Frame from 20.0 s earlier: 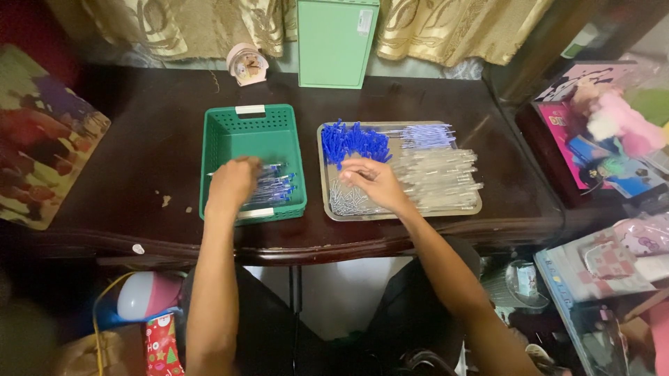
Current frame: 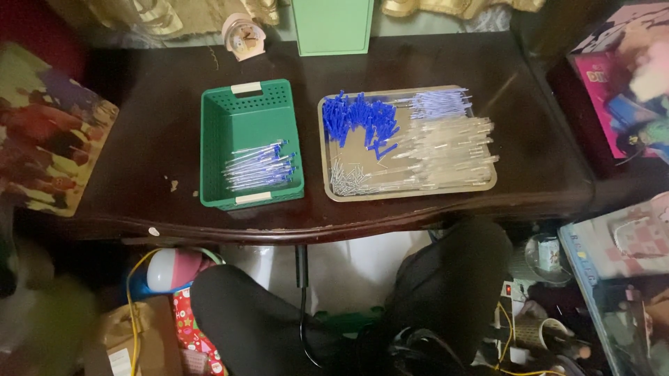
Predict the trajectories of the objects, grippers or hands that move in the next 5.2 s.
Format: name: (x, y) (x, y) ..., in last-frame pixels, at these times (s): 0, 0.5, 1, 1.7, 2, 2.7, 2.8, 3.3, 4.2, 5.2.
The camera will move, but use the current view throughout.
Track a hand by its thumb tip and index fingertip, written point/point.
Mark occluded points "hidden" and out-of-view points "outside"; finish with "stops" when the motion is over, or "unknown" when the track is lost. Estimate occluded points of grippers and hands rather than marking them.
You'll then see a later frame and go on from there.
beige tray of pen parts: (406, 142) (406, 142) (406, 142) (406, 142) (406, 142) (406, 142) (406, 142) (398, 150) stops

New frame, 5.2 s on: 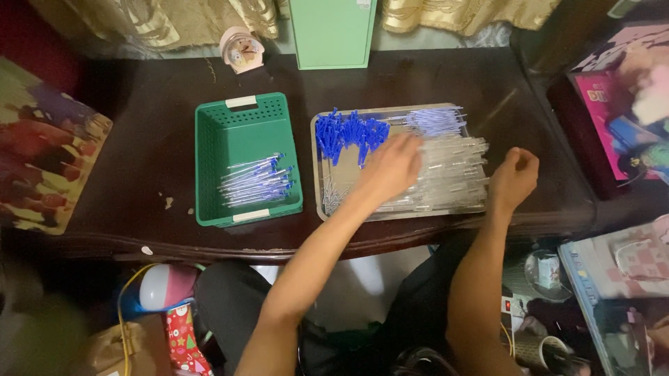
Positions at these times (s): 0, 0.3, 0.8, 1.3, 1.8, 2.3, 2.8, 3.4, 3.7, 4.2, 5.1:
clear pen barrel: hidden hidden hidden hidden hidden hidden (348, 158) (337, 204) (336, 207) stops
left hand: (418, 158)/(421, 145) (437, 165)/(435, 164) (430, 169)/(430, 161) (430, 170)/(431, 163) (431, 170)/(431, 165) (432, 159)/(428, 153) (338, 142)/(344, 139) (345, 205)/(343, 193) (343, 206)/(349, 198) (338, 207)/(345, 201) (337, 207)/(343, 201)
right hand: (517, 149)/(517, 152) (514, 151)/(516, 149) (510, 153)/(515, 149) (507, 152)/(512, 149) (507, 153)/(510, 149) (510, 153)/(512, 148) (395, 170)/(390, 164) (372, 195)/(373, 191) (369, 194)/(371, 193) (368, 190)/(365, 191) (361, 194)/(367, 184)

